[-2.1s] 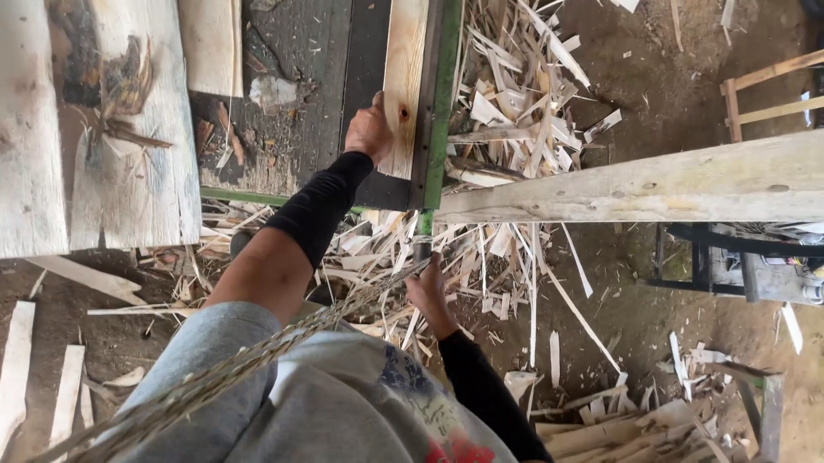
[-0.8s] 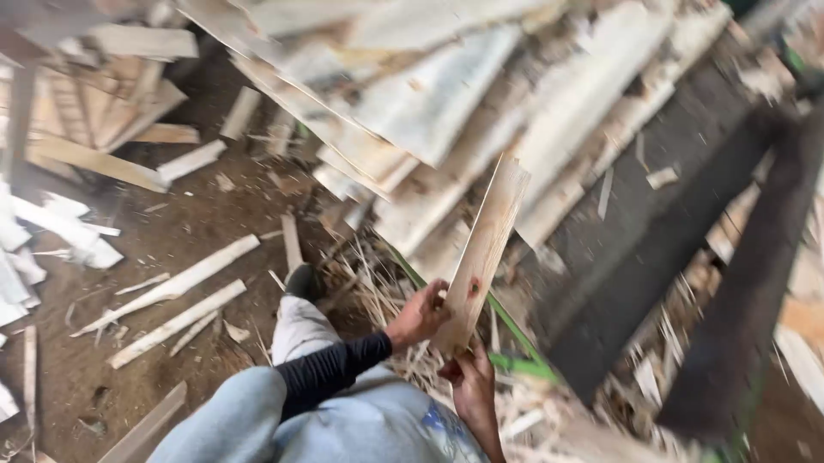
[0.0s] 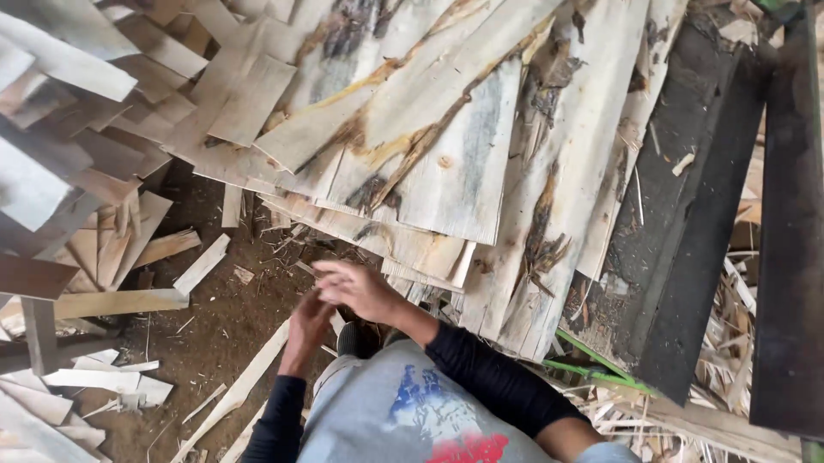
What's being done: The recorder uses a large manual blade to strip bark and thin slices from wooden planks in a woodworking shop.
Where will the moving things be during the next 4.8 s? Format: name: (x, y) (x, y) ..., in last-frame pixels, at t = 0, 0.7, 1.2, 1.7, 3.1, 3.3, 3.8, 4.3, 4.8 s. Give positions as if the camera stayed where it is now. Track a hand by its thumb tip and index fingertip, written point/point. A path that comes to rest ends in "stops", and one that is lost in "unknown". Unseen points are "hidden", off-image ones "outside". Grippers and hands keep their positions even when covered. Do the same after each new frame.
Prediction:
long pale veneer sheet: (451, 71) (451, 71) (451, 71) (451, 71) (478, 38) (507, 39) (511, 82) (552, 85) (551, 119)
tapered veneer sheet with yellow bark edge: (354, 103) (354, 103) (354, 103) (354, 103) (396, 96) (427, 113) (439, 156) (477, 155) (474, 179)
left hand: (333, 298)/(328, 289) (362, 214)/(338, 193) (362, 204)/(333, 190) (369, 215)/(350, 194) (311, 167)/(301, 161) (359, 192)/(352, 195) (384, 255)/(386, 259) (412, 266)/(408, 267) (408, 269)/(407, 268)
right hand: (324, 292)/(315, 267) (467, 278)/(459, 266) (608, 372)/(571, 383) (602, 250)/(566, 279) (427, 162)/(429, 163) (486, 191)/(487, 187) (475, 216)/(508, 220) (510, 218)/(525, 211) (502, 258)/(507, 257)

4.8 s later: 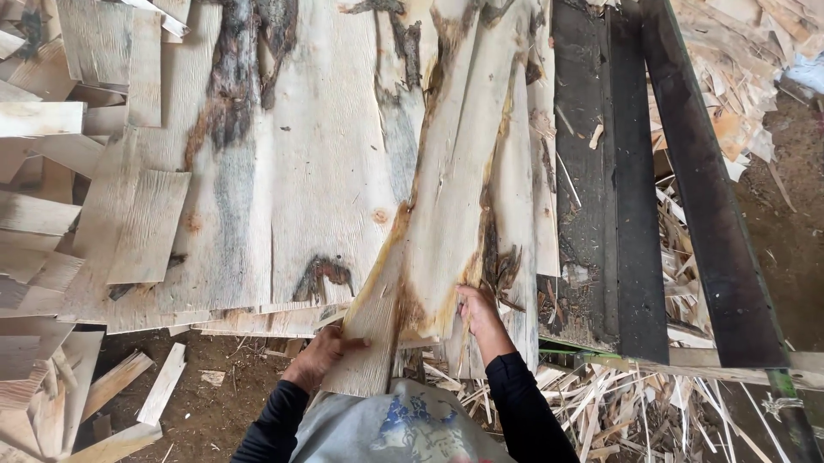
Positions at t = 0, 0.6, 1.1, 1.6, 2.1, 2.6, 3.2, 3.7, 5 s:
long pale veneer sheet: (466, 154) (464, 158) (461, 184) (425, 211) (425, 204) (419, 206) (454, 224) (466, 214) (654, 280)
tapered veneer sheet with yellow bark edge: (407, 225) (412, 227) (391, 235) (335, 283) (363, 235) (351, 278) (263, 216) (262, 228) (262, 228)
left hand: (367, 345)/(367, 338) (370, 350)/(371, 349) (376, 270)/(376, 253) (332, 302)/(332, 289) (380, 223)/(370, 223) (393, 228)/(393, 224) (297, 196)/(256, 156) (411, 324)/(406, 303) (568, 361)/(562, 334)
right hand: (457, 285)/(462, 282) (459, 287)/(462, 292) (431, 312)/(444, 302) (427, 288)/(435, 275) (428, 248)/(424, 249) (431, 240)/(423, 241) (451, 258)/(462, 253) (432, 300)/(459, 279) (587, 402)/(610, 386)

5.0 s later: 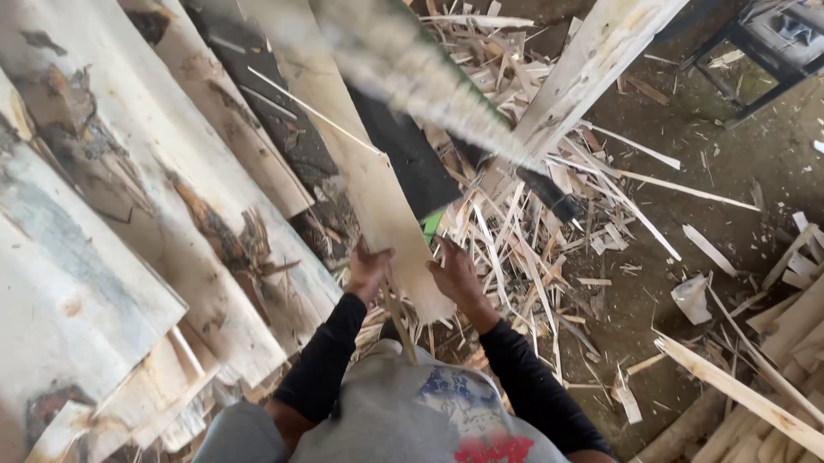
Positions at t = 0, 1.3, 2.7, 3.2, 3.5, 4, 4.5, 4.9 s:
green lever cutting blade: (418, 64) (418, 64) (412, 86) (400, 132) (404, 132) (407, 111) (412, 105) (417, 101)
long pale veneer sheet: (348, 141) (362, 141) (368, 128) (376, 155) (366, 159) (355, 154) (378, 156) (380, 169)
left hand: (393, 251)/(377, 233) (413, 248)/(405, 240) (407, 196)/(391, 194) (400, 204)/(386, 202) (395, 212)/(374, 209) (411, 202)/(369, 191) (392, 209)/(381, 192) (422, 255)/(391, 239)
right hand: (426, 270)/(436, 241) (426, 240)/(421, 230) (513, 222)/(519, 206) (487, 255)/(489, 234) (497, 249)/(495, 229) (502, 241)/(501, 220) (506, 238)/(504, 215) (511, 233)/(509, 213)

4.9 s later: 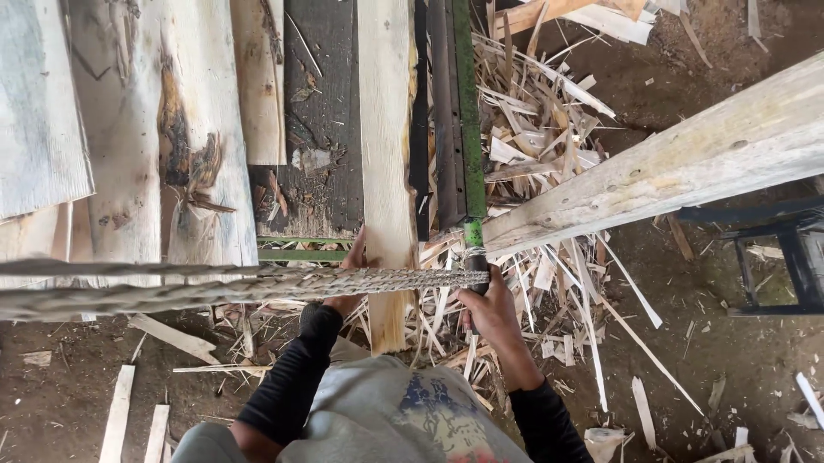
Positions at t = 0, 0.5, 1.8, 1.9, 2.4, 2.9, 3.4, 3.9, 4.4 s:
green lever cutting blade: (455, 109) (451, 103) (455, 106) (453, 113) (443, 123) (436, 140) (436, 147) (431, 139) (427, 111)
long pale veneer sheet: (386, 154) (394, 162) (410, 120) (409, 127) (402, 140) (402, 161) (401, 162) (359, 165) (309, 163)
left hand: (376, 258)/(358, 225) (385, 272)/(383, 241) (400, 210)/(389, 182) (401, 207)/(389, 181) (400, 208)/(384, 182) (399, 214)/(379, 181) (401, 209)/(382, 179) (347, 225)/(339, 205) (313, 213)/(270, 183)

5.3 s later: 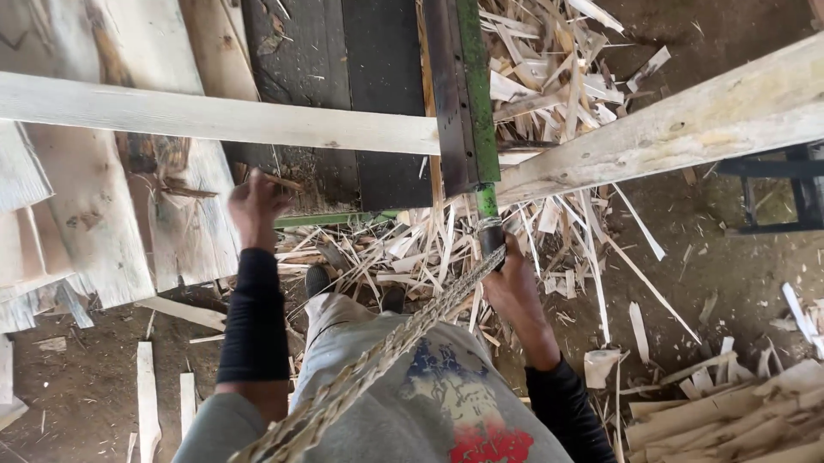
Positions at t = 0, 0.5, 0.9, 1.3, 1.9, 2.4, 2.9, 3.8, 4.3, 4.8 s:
green lever cutting blade: (461, 84) (474, 85) (471, 90) (452, 89) (462, 57) (456, 63) (463, 59) (464, 88) (477, 101) (440, 101)
long pale veneer sheet: (206, 118) (224, 136) (223, 128) (209, 126) (321, 163) (216, 164) (190, 170) (206, 152) (216, 118) (185, 137)
left hand: (251, 167)/(258, 171) (279, 137)/(276, 134) (281, 137)/(276, 130) (281, 133)/(276, 126) (291, 199)/(294, 194) (217, 183)/(226, 182) (219, 148)/(244, 149) (255, 164)/(255, 162) (233, 130)/(235, 124) (227, 146)/(230, 140)
right hand: (490, 269)/(497, 236) (498, 261)/(510, 235) (491, 255)/(504, 236) (463, 266)/(479, 248) (472, 262)/(490, 243) (470, 257)/(489, 237) (488, 270)/(501, 243) (481, 271)/(494, 248) (499, 280)/(514, 252) (453, 271)/(469, 252)

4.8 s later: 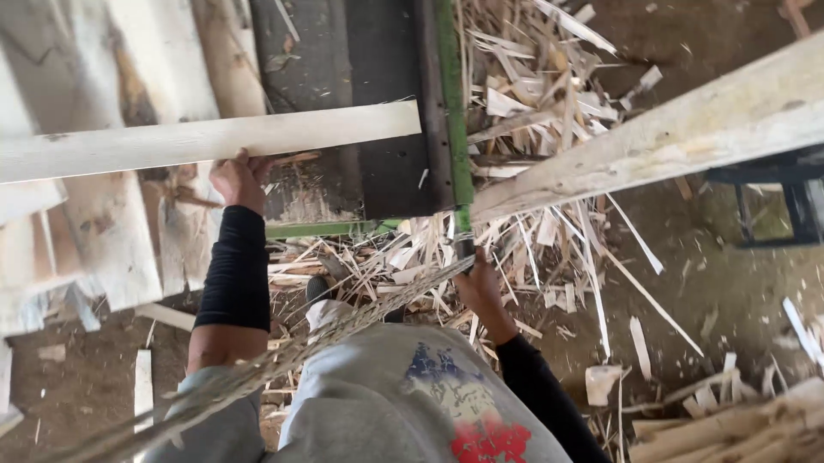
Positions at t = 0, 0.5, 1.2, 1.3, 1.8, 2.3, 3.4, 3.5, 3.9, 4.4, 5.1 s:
green lever cutting blade: (444, 103) (444, 65) stops
long pale veneer sheet: (200, 140) (160, 180) outside outside hidden hidden hidden hidden hidden hidden hidden
thin bark-edged veneer offcut: (429, 102) (429, 102) (429, 102) (429, 102) (429, 102) (429, 102) (448, 104) (453, 113) (451, 112) (466, 124) (499, 124)
left hand: (239, 148)/(242, 143) (234, 205)/(231, 192) outside outside (203, 288)/(225, 274) outside (328, 342)/(326, 331) (328, 343)/(328, 331) (339, 278)/(341, 265) (340, 208)/(344, 201) (486, 78)/(479, 80)
right hand: (458, 269)/(474, 250) (463, 243)/(463, 226) (202, 253)/(213, 222) (31, 253)/(63, 190) (306, 304)/(310, 301) (395, 299)/(394, 294) (427, 190)/(412, 192) (431, 182)/(417, 184) (433, 222)/(430, 229) (453, 173)/(451, 173) (504, 191)/(500, 168)

